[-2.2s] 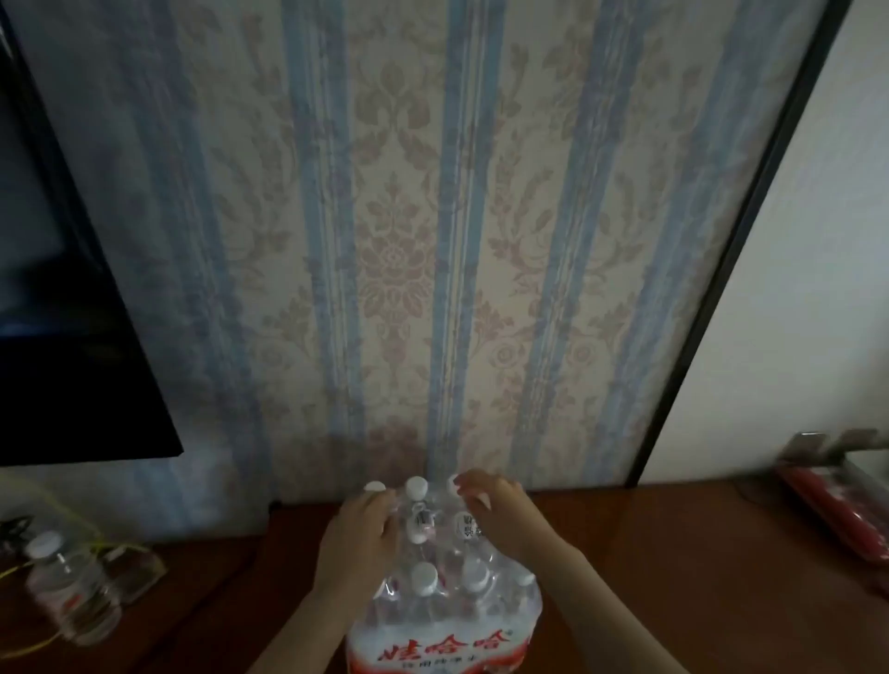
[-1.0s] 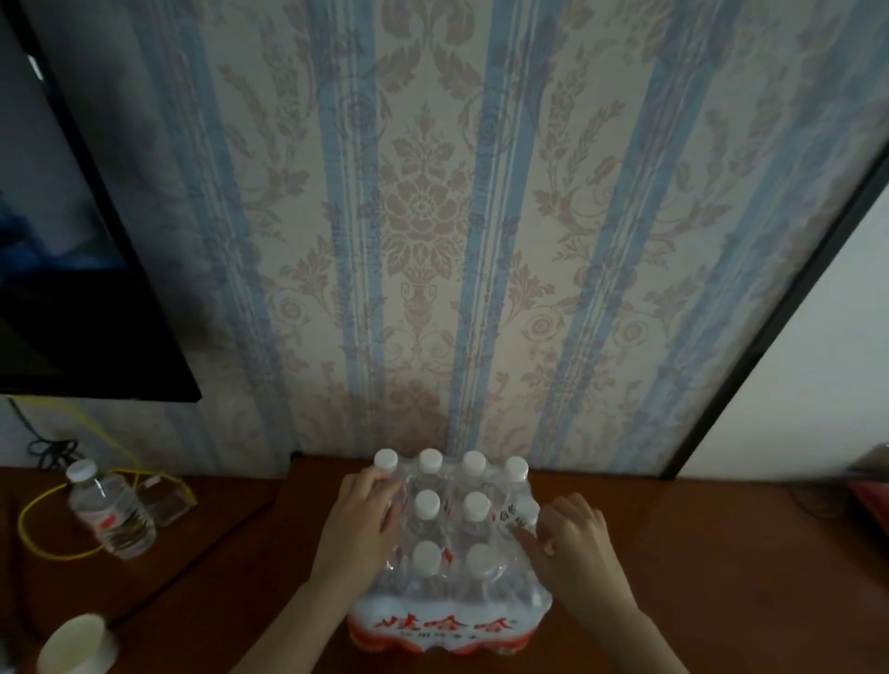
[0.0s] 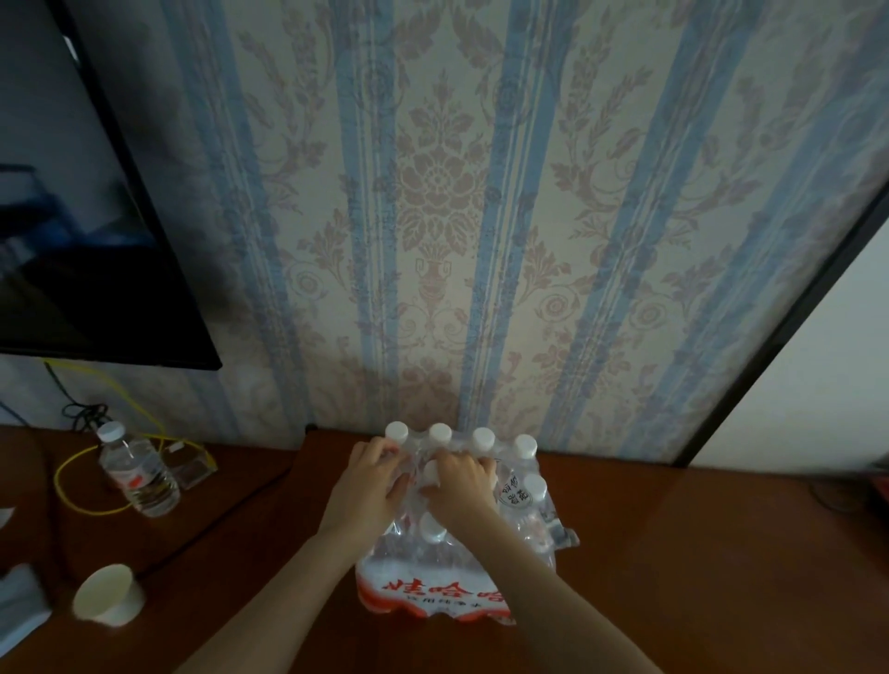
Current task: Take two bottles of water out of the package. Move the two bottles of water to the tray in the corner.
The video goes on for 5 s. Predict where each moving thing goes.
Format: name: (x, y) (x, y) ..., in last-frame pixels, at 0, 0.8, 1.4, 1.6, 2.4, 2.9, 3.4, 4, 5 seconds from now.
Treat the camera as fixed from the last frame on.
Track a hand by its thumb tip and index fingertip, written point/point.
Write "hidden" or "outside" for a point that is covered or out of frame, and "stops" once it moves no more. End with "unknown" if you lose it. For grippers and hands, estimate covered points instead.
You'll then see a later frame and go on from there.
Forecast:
clear water bottle with white cap and red-white label: (431, 493) (438, 399) (383, 407) (388, 406) (392, 352) (459, 372) (864, 518) outside outside
clear water bottle with white cap and red-white label: (481, 497) (481, 497) (477, 503) (471, 499) (475, 340) (564, 402) outside hidden outside
left hand: (411, 470)/(417, 449) (464, 395)/(457, 382) (401, 386)/(402, 380) (406, 387)/(408, 381) (415, 341)/(409, 328) (488, 368)/(481, 346) outside unknown
right hand: (426, 480)/(433, 459) (442, 297)/(459, 286) (471, 506)/(478, 473) (467, 497)/(470, 471) (485, 261)/(475, 261) (558, 290)/(552, 300) outside unknown

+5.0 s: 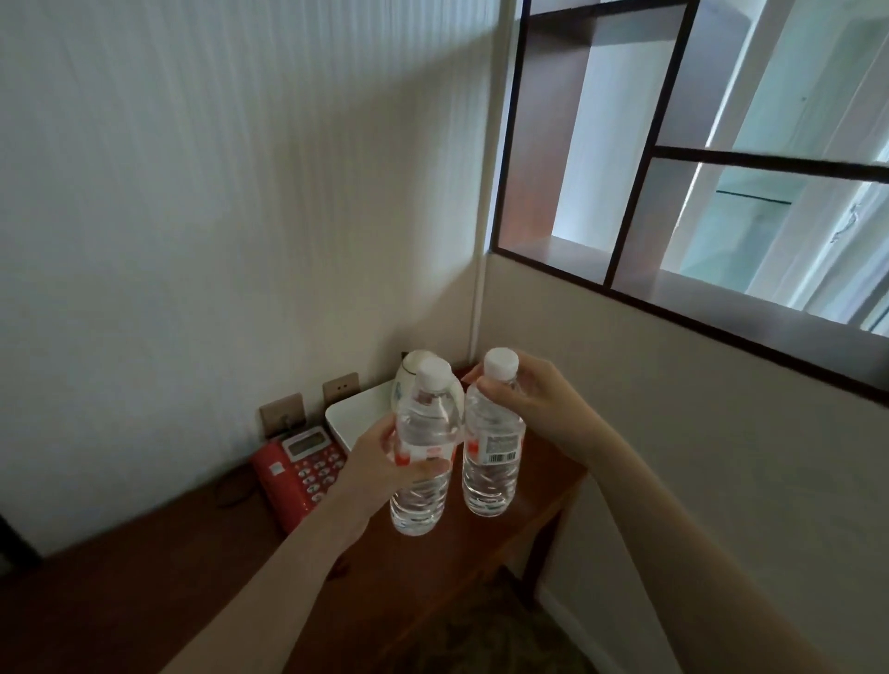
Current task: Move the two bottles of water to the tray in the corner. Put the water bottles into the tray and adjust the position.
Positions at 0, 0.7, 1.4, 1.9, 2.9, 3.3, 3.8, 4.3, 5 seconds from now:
clear water bottle with white cap and red-white label: (422, 450) (445, 461) (437, 500) (442, 492) (401, 388) (367, 380) (348, 389) stops
clear water bottle with white cap and red-white label: (493, 438) (488, 442) (469, 479) (467, 475) (431, 371) (393, 367) (372, 376) stops
left hand: (446, 469)/(428, 419) (470, 469)/(430, 440) (459, 499)/(431, 482) (466, 467)/(404, 433) (407, 354)/(391, 350) (371, 353)/(365, 340) (338, 370)/(334, 349) (346, 368)/(339, 354) (339, 370)/(335, 366)
right hand: (477, 379)/(474, 376) (472, 423)/(465, 411) (453, 466)/(449, 455) (451, 464)/(439, 429) (414, 347)/(420, 334) (384, 349)/(381, 339) (362, 363)/(360, 353) (368, 361)/(361, 355) (354, 355)/(363, 351)

